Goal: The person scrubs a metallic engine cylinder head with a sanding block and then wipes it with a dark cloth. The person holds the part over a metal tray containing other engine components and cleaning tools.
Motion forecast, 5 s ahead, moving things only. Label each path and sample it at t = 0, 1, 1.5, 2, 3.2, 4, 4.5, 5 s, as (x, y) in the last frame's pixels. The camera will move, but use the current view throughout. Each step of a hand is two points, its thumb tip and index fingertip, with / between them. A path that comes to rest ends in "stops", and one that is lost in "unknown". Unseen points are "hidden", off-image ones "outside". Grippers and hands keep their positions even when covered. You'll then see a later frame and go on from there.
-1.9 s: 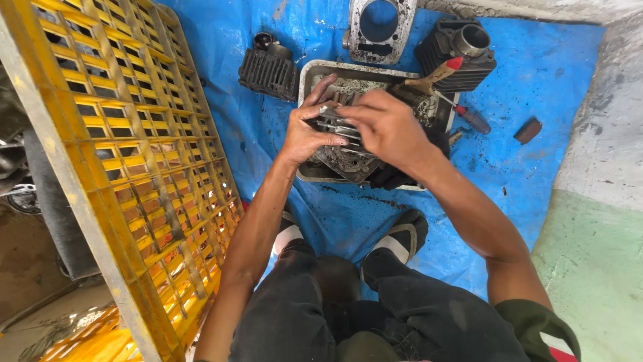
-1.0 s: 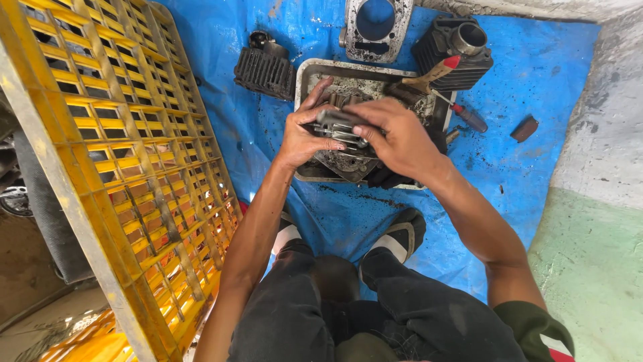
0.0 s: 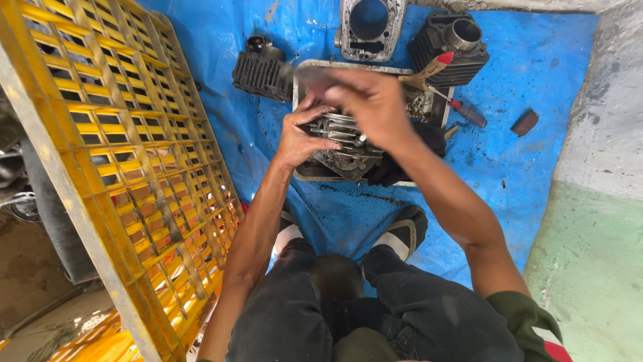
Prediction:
finned metal cylinder head: (345, 139) (339, 139) (345, 136) (353, 139) (360, 142) stops
reddish-brown sanding block: (316, 80) (331, 125) (350, 73) (371, 126) (392, 100) (345, 130) (367, 124) (373, 105)
left hand: (337, 149)/(331, 109) (338, 155)/(338, 115) (340, 151)/(335, 109) (357, 165)/(357, 121) (364, 160)/(338, 82) stops
right hand: (332, 95)/(325, 72) (358, 138)/(347, 126) (361, 92)/(360, 75) (384, 139)/(386, 122) (394, 122)/(395, 112) (368, 132)/(363, 129) (381, 132)/(382, 125) (378, 119)/(382, 109)

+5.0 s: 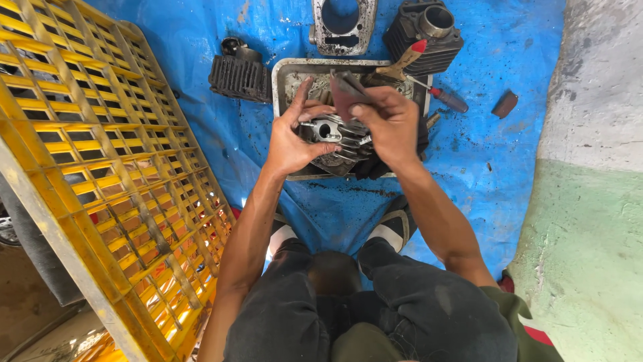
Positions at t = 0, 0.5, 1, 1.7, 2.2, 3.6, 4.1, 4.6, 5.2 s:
finned metal cylinder head: (337, 137) (332, 144) (342, 139) (344, 136) (347, 135) (339, 127) (335, 124) (329, 124) (324, 123)
reddish-brown sanding block: (349, 97) (310, 125) (365, 97) (374, 99) (375, 103) (357, 88) (343, 88) (338, 95) (327, 114)
left hand: (342, 152)/(309, 76) (345, 154)/(314, 83) (353, 152)/(326, 85) (351, 145)/(343, 92) (353, 142)/(346, 86) (349, 129)/(322, 74) (345, 129)/(316, 72) (325, 128)/(287, 73) (322, 127)/(280, 70)
right hand: (355, 110)/(358, 100) (334, 127)/(333, 117) (367, 120)/(376, 102) (367, 126)/(369, 108) (363, 126)/(374, 122) (350, 108)/(364, 109) (343, 106)/(358, 103) (358, 109)/(355, 85) (356, 118)/(339, 106)

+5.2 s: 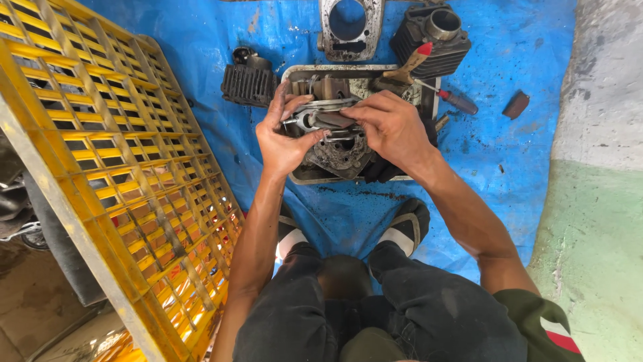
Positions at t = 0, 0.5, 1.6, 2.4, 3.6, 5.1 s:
finned metal cylinder head: (332, 129) (333, 132) (336, 131) (345, 130) (335, 135) (335, 133)
reddish-brown sanding block: (335, 120) (330, 117) (345, 130) (397, 89) (362, 99) (362, 99)
dark cloth: (384, 166) (384, 166) (384, 166) (384, 166) (361, 159) (368, 168)
left hand: (330, 133)/(289, 79) (334, 134)/(303, 81) (336, 140)/(311, 87) (339, 146)/(311, 94) (342, 155)/(332, 109) (340, 152)/(332, 96)
right hand: (362, 124)/(346, 112) (346, 116)/(343, 106) (368, 129)/(361, 123) (400, 105)/(403, 91) (361, 155)/(345, 141) (358, 151)/(343, 137)

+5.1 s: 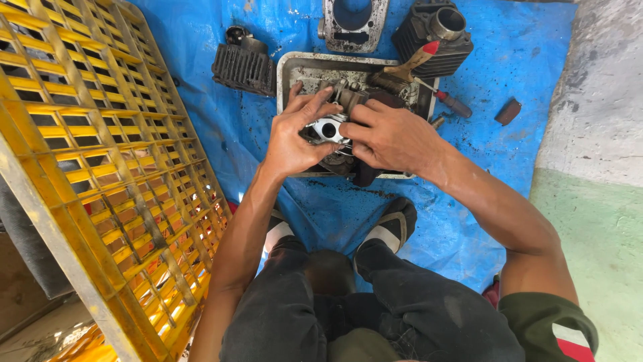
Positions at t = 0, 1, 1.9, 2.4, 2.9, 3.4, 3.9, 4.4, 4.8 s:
dark cloth: (366, 166) (367, 142) (354, 141) (351, 155) (352, 159) (356, 155) (345, 163) (359, 160) (359, 167)
left hand: (337, 147)/(333, 88) (336, 143)/(332, 93) (338, 139)/(327, 86) (339, 141)/(329, 85) (340, 140)/(329, 83) (332, 141)/(320, 85) (337, 145)/(332, 96) (333, 140)/(320, 83) (334, 142)/(325, 88)
right hand: (356, 147)/(342, 132) (366, 129)/(365, 104) (355, 138)/(348, 122) (360, 131)/(350, 120) (354, 131)/(346, 121) (361, 126)/(354, 117) (344, 130)/(337, 121) (352, 124)/(347, 116) (341, 128)/(330, 121)

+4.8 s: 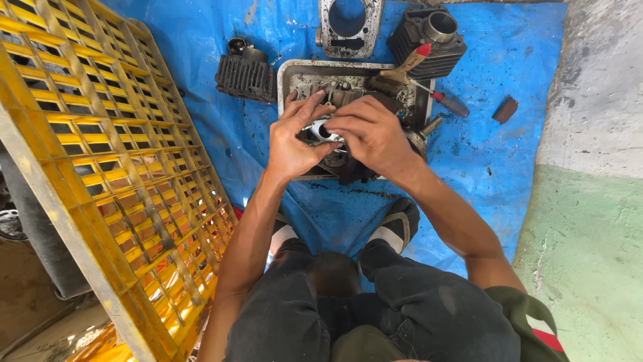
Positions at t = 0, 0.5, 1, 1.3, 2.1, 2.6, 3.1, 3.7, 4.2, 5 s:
dark cloth: (356, 166) (370, 146) (365, 153) (368, 155) (354, 159) (361, 162) (351, 159) (347, 154) (349, 155) (350, 147)
left hand: (333, 146)/(323, 94) (333, 141)/(314, 84) (330, 141)/(307, 85) (331, 145)/(313, 89) (339, 146)/(322, 84) (341, 143)/(328, 83) (344, 144)/(330, 82) (338, 142)/(321, 72) (338, 142)/(328, 73) (333, 141)/(321, 79)
right hand: (339, 132)/(329, 125) (376, 123)/(375, 116) (366, 133)/(360, 124) (365, 127)/(358, 116) (359, 131)/(349, 120) (355, 128)/(339, 119) (346, 133)/(331, 123) (344, 131)/(328, 119) (353, 127)/(331, 130) (353, 125)/(327, 117)

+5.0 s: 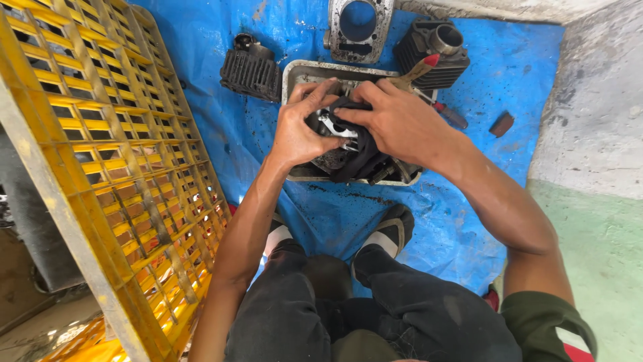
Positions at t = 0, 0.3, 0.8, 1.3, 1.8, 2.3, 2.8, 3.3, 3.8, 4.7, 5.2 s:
finned metal cylinder head: (337, 130) (328, 123) (323, 119) (326, 122) (324, 123) (328, 124) (330, 121) (330, 122) stops
dark cloth: (362, 148) (361, 146) (361, 146) (361, 154) (349, 156) (351, 157) (343, 156) (351, 161) (355, 160) (354, 160) (347, 166)
left hand: (343, 142)/(336, 80) (333, 134)/(314, 75) (323, 136)/(300, 81) (325, 141)/(299, 87) (323, 140)/(302, 87) (324, 142)/(313, 95) (322, 139)/(322, 95) (322, 141)/(312, 94) (324, 144)/(316, 96) (324, 142)/(318, 97) (327, 145)/(324, 99)
right hand: (366, 127)/(341, 117) (377, 139)/(354, 124) (371, 121)/(363, 102) (369, 135)/(359, 127) (354, 141)/(353, 127) (355, 133)/(352, 123) (345, 142)/(342, 131) (360, 146)/(355, 130) (365, 142)/(358, 131) (360, 142)/(352, 128) (350, 144)/(344, 136)

